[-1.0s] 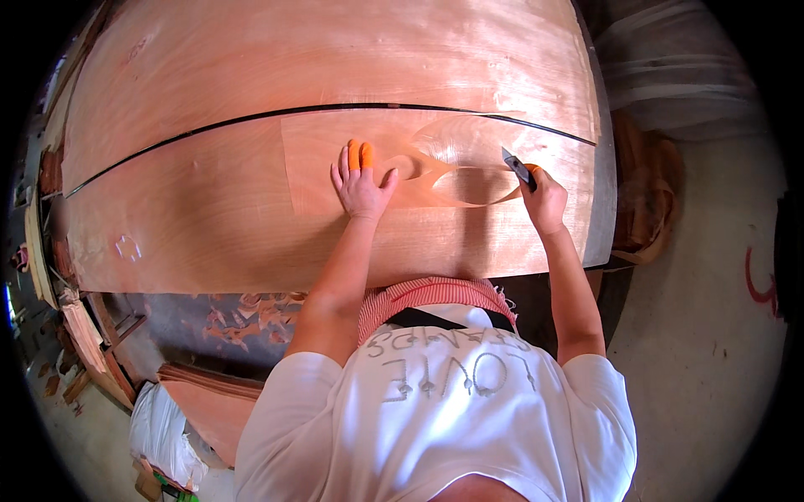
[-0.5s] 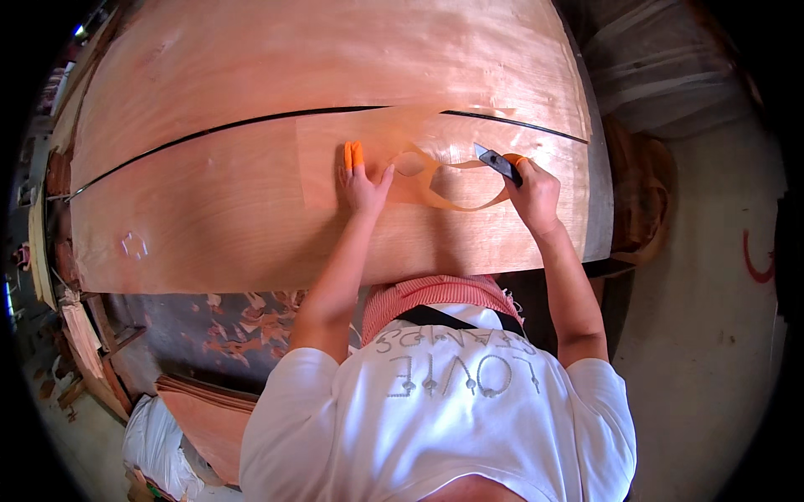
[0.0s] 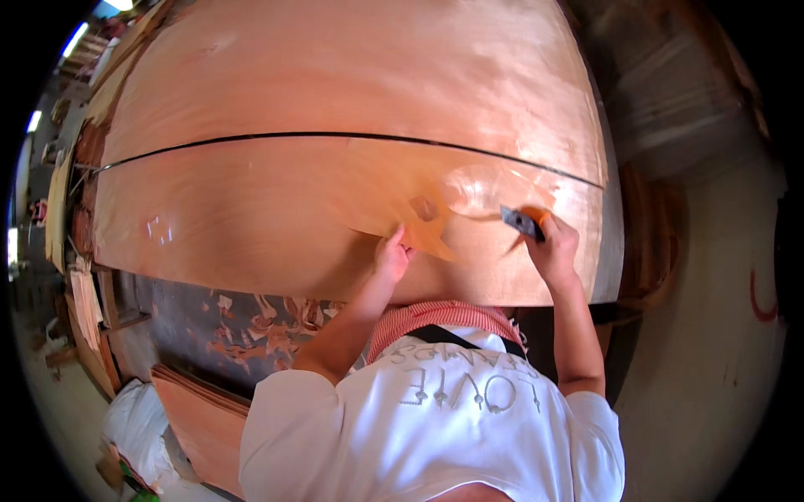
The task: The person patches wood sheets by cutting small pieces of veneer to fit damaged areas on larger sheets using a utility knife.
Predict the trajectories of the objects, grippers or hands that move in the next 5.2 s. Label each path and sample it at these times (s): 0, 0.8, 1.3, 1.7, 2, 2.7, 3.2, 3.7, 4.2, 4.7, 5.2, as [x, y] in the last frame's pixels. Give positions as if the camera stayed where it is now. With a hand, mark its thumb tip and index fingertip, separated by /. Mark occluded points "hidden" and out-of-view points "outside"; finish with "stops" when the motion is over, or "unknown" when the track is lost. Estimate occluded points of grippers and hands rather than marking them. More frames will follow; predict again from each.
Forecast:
utility knife: [523, 223] [487, 236] [445, 247] [411, 238] [279, 233] [297, 225] [389, 221] [406, 229] [401, 238] [412, 234] [177, 196]
thin veneer piece with oval cutouts: [437, 201] [300, 192] stops
white paper tape strip: hidden [43, 213] hidden [52, 207] [39, 251] [39, 246] hidden [41, 208] [33, 227] [44, 251] [83, 211]
left hand: [401, 224]/[407, 224] [137, 227]/[140, 217] [30, 207]/[37, 195] [77, 229]/[80, 222] [116, 269]/[125, 253] unknown
right hand: [528, 231]/[529, 216] [491, 240]/[484, 227] [450, 248]/[443, 240] [410, 243]/[403, 237] [277, 246]/[280, 240] [294, 243]/[297, 244] [386, 237]/[387, 238] [405, 245]/[401, 242] [401, 256]/[396, 252] [410, 253]/[407, 253] [178, 228]/[187, 206]

